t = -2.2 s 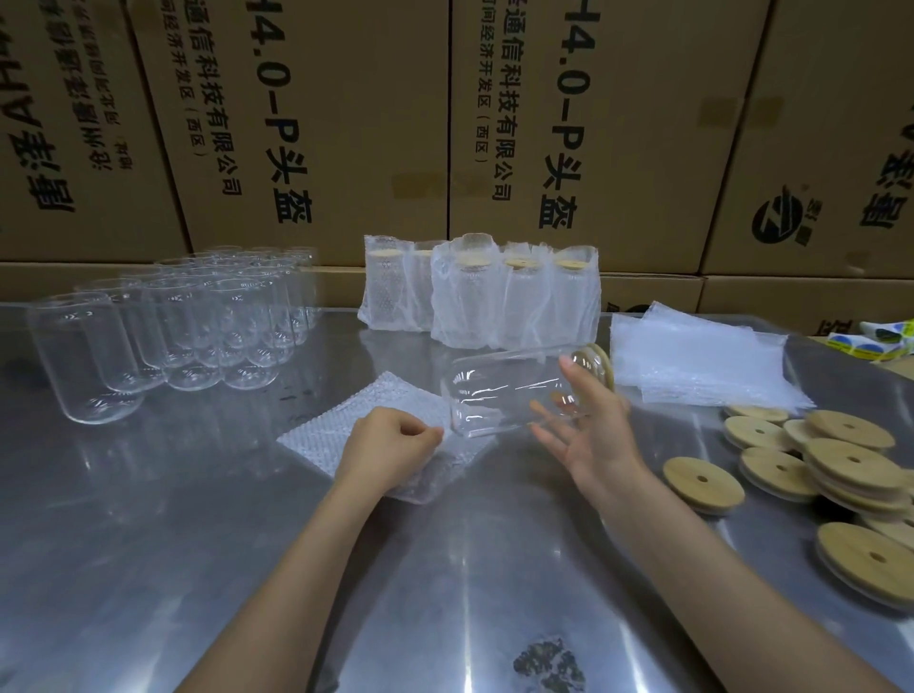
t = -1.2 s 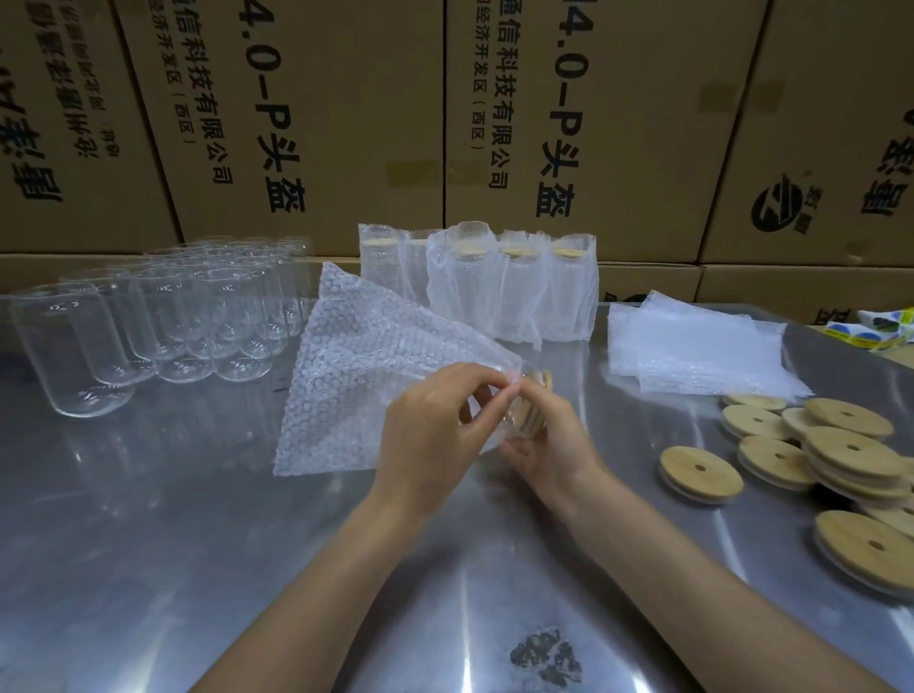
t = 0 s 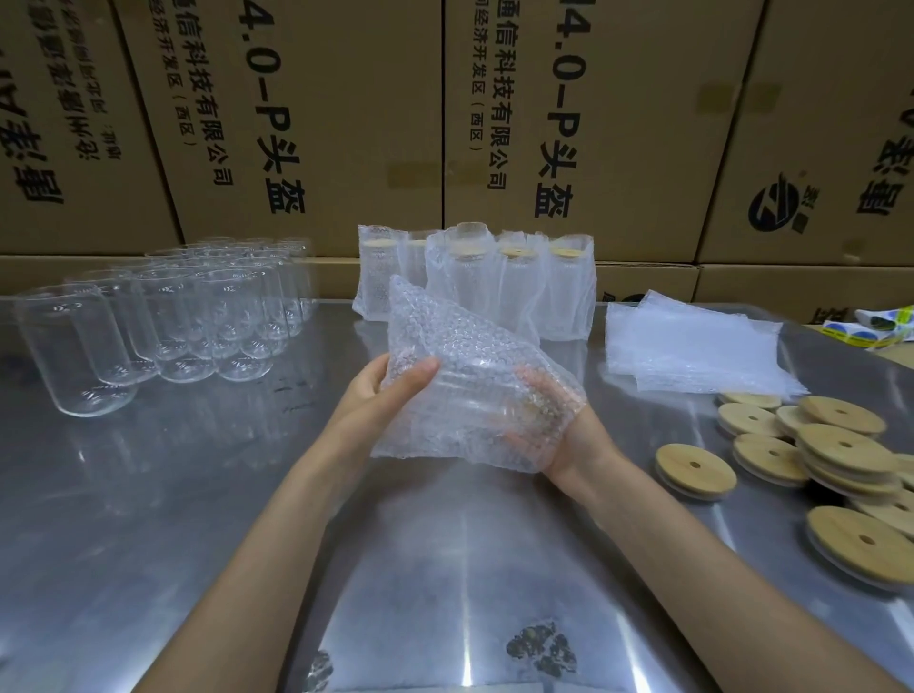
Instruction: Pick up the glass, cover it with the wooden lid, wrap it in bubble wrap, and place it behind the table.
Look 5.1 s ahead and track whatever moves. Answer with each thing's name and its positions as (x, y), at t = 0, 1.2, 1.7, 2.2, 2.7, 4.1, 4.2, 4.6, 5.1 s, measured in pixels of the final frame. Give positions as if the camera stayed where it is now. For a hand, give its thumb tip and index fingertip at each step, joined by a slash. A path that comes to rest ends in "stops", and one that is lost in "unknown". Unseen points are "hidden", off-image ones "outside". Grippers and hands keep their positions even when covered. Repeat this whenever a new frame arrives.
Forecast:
glass jar with wooden lid: (486, 402) (526, 363) (545, 383) (506, 399) (473, 400) (449, 362) (431, 351) (378, 306) (395, 285)
bubble wrap bag: (471, 386) (500, 377) (535, 387) (506, 413) (477, 414) (446, 364) (428, 353) (378, 306) (395, 284)
left hand: (438, 362)/(436, 356) (495, 377)/(477, 352) (540, 426)/(528, 383) (531, 421)/(527, 346) (508, 386)/(466, 306) (496, 422)/(457, 363) (477, 410)/(423, 352) (414, 341)/(353, 320) (423, 310)/(370, 291)
right hand: (515, 373)/(498, 364) (533, 337)/(477, 345) (557, 317)/(545, 307) (483, 380)/(494, 317) (502, 362)/(492, 302) (474, 364)/(464, 359) (500, 354)/(479, 360) (533, 332)/(563, 327) (528, 312)/(587, 301)

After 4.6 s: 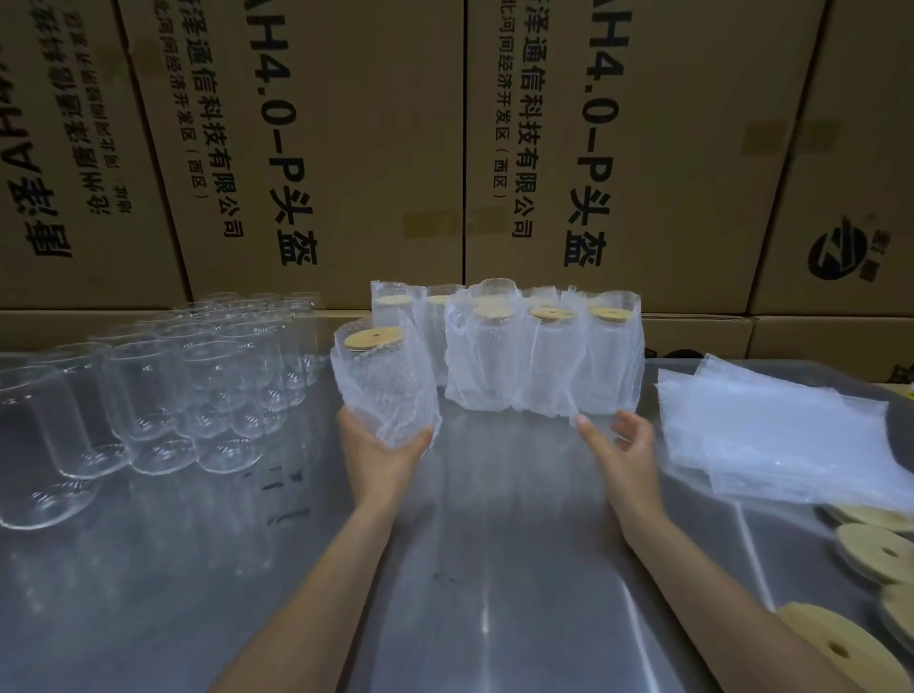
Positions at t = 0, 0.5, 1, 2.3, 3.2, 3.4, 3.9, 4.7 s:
glass jar with wooden lid: (388, 387) (410, 351) (445, 348) (446, 351) (444, 359) stops
bubble wrap bag: (388, 387) (410, 351) (440, 348) (442, 352) (443, 362) stops
left hand: (431, 425)/(360, 398) (442, 378)/(382, 356) (469, 380)/(423, 347) (476, 390)/(410, 355) (417, 490)/(430, 474) (405, 533)/(425, 516) (303, 506)/(286, 462) (111, 454)/outside
right hand: (578, 417)/(612, 408) (566, 385)/(635, 369) (556, 382)/(629, 358) (545, 389)/(626, 363) (553, 495)/(551, 501) (541, 537)/(539, 521) (526, 582)/(526, 542) (523, 579)/(520, 544)

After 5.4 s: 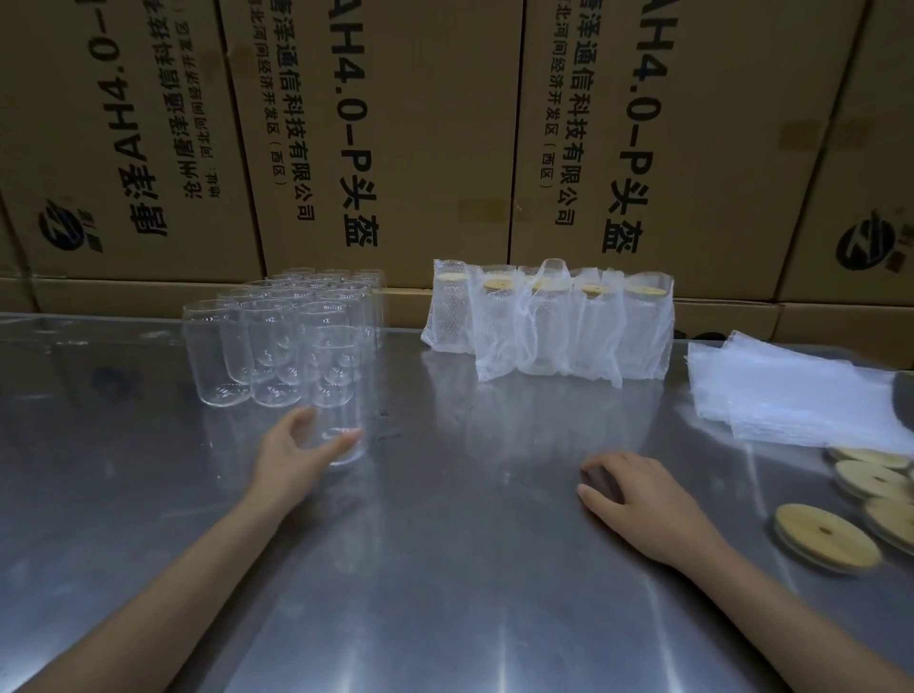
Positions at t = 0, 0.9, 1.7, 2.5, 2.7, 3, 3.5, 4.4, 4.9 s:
clear glass jar: (336, 396) (610, 422) (607, 424) (608, 426) (609, 426) (609, 426) (608, 426) (609, 429) (617, 430)
round wooden lid: (827, 536) (827, 536) (827, 536) (669, 484) (672, 460) (707, 368) (621, 354) stops
left hand: (356, 437)/(318, 408) (624, 466)/(571, 424) (629, 470)/(566, 421) (628, 468)/(565, 419) (630, 467)/(564, 417) (635, 462)/(565, 408) (634, 460)/(572, 411) (638, 463)/(576, 412) (640, 466)/(586, 412)
right hand: (577, 483)/(580, 468) (595, 447)/(617, 422) (672, 437)/(716, 443) (641, 486)/(683, 470) (651, 458)/(668, 443) (683, 362)/(692, 340) (599, 353)/(589, 332) (606, 376)/(601, 342) (707, 414)/(719, 403)

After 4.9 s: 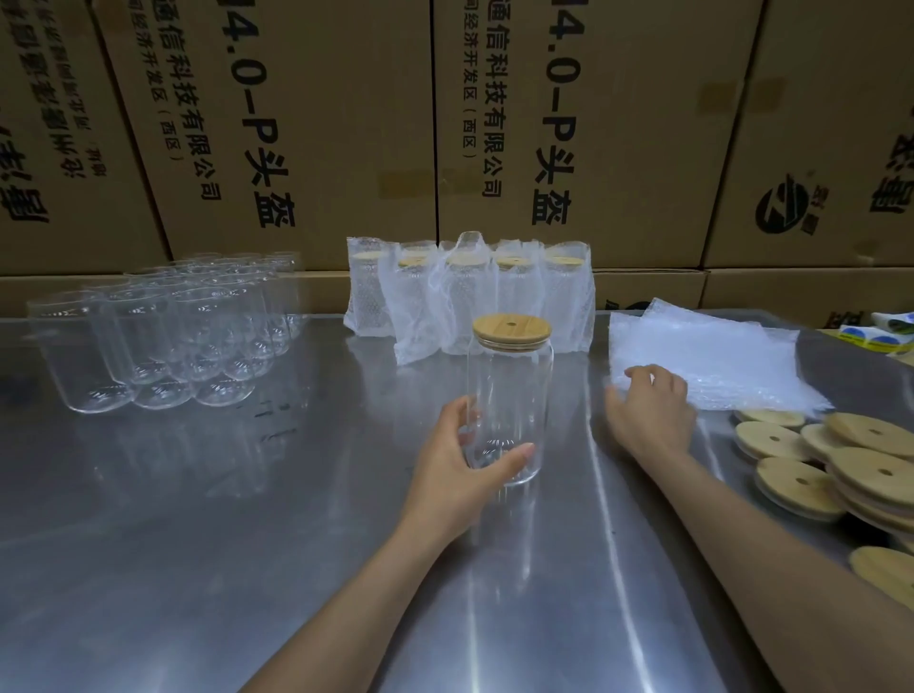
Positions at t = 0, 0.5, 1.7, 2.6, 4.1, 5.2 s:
clear glass jar: (508, 409) (512, 409) (515, 410) (508, 411) (574, 390) (488, 408)
round wooden lid: (511, 330) (515, 329) (515, 330) (510, 331) (650, 376) (562, 390)
bubble wrap bag: (707, 361) (700, 366) (582, 186) (242, 287) (382, 473) (385, 453)
left hand: (530, 446)/(481, 392) (534, 449)/(488, 395) (563, 427)/(478, 330) (325, 348)/(307, 311) (499, 482)/(461, 486) (497, 398)/(485, 407)
right hand: (616, 385)/(631, 372) (637, 391)/(640, 388) (603, 273)/(604, 261) (473, 395)/(509, 323) (608, 353)/(635, 377) (505, 377)/(530, 387)

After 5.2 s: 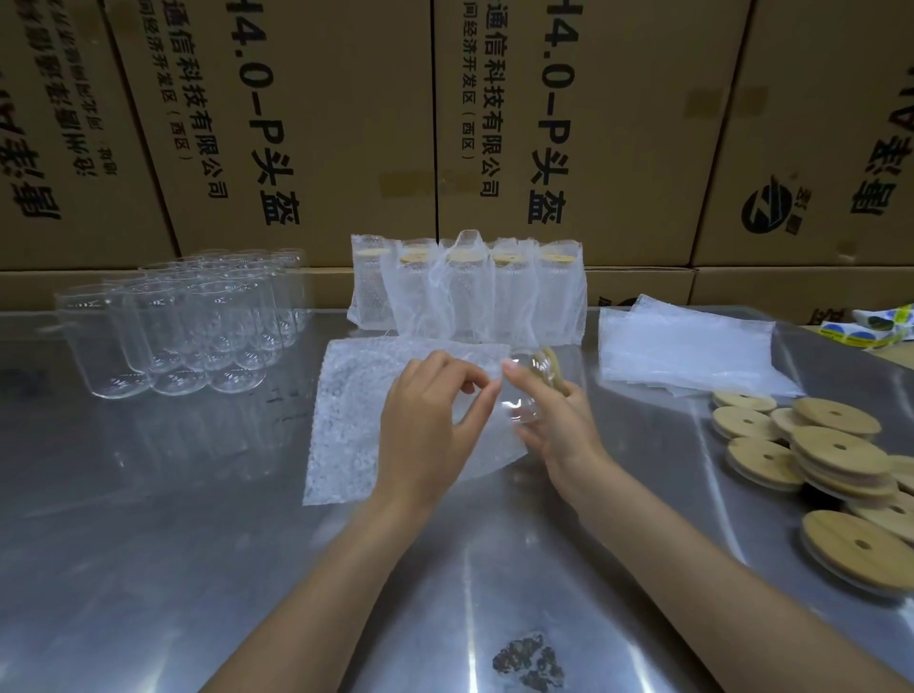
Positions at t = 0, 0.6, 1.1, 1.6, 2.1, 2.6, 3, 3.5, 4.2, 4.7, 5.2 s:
clear glass jar: (486, 391) (483, 392) (488, 400) (485, 398) (453, 357) (532, 365) (491, 390) (483, 391) (508, 399) (400, 367) (339, 313)
round wooden lid: (553, 374) (550, 405) (558, 413) (553, 412) (481, 295) (574, 315) (489, 319) (479, 319) (531, 335) (386, 306) (326, 273)
bubble wrap bag: (400, 414) (464, 392) (481, 392) (477, 389) (447, 350) (523, 363) (488, 390) (483, 396) (500, 402) (402, 370) (340, 314)
left hand: (493, 379)/(483, 388) (376, 316)/(364, 306) (441, 356)/(431, 364) (435, 355)/(440, 367) (419, 351)/(447, 358) (537, 414)/(513, 398) (521, 433)/(500, 386) (521, 419)/(475, 342) (514, 486)/(459, 350) (439, 386)/(377, 345) (369, 322)/(303, 313)
right hand: (501, 362)/(524, 373) (514, 376)/(516, 381) (520, 378)/(510, 378) (511, 374)/(491, 368) (474, 374)/(431, 388) (544, 327)/(514, 337) (468, 393)/(484, 346) (452, 389)/(498, 310) (479, 363)/(538, 328) (527, 351)/(548, 344) (558, 328)/(577, 330)

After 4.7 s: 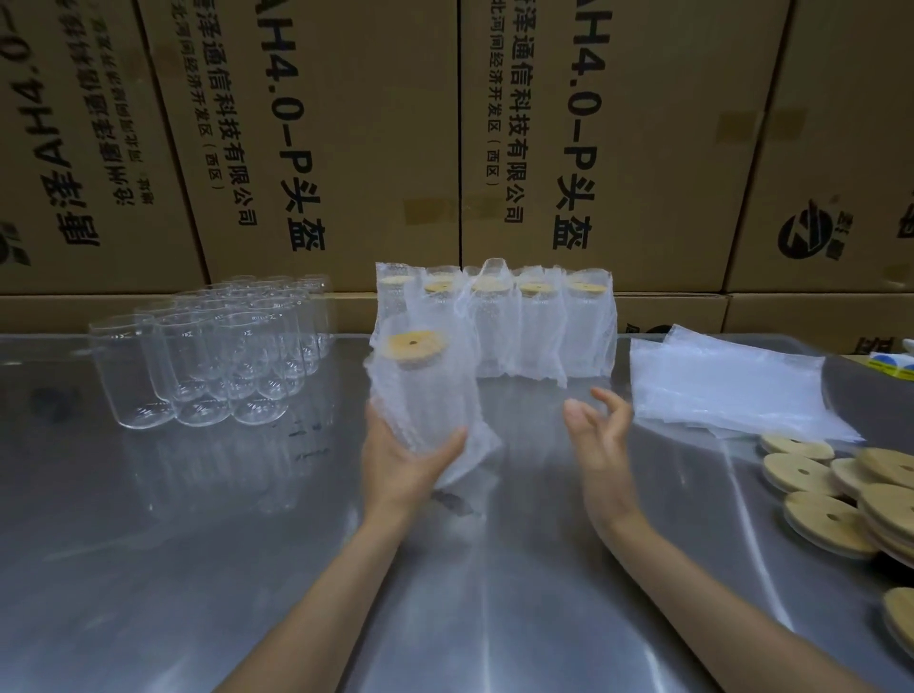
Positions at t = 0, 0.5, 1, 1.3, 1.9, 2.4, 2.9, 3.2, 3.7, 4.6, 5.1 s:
clear glass jar: (427, 409) (363, 344) (380, 327) (396, 326) stops
round wooden lid: (414, 346) (351, 303) (371, 290) (393, 288) stops
bubble wrap bag: (428, 412) (364, 344) (380, 327) (394, 326) stops
clear glass jar: (253, 369) (253, 369) (253, 369) (253, 369) (253, 369) (253, 369) (253, 369) (252, 366) (252, 368) (387, 400) (490, 419)
left hand: (468, 430)/(403, 382) (393, 353)/(327, 343) (407, 332)/(348, 320) (418, 336)/(371, 318) (416, 335)/(367, 321) (404, 386)/(371, 368) (344, 415)/(274, 399) (290, 403)/(217, 402) (285, 389)/(220, 393) (399, 439)/(364, 404) (497, 467)/(466, 419)
right hand: (562, 395)/(583, 385) (589, 362)/(608, 363) (573, 346)/(612, 334) (566, 347)/(607, 332) (556, 341)/(607, 331) (565, 391)/(574, 386) (566, 443)/(555, 450) (558, 449)/(548, 458) (546, 453)/(540, 467) (503, 457)/(509, 431) (494, 456)/(515, 405)

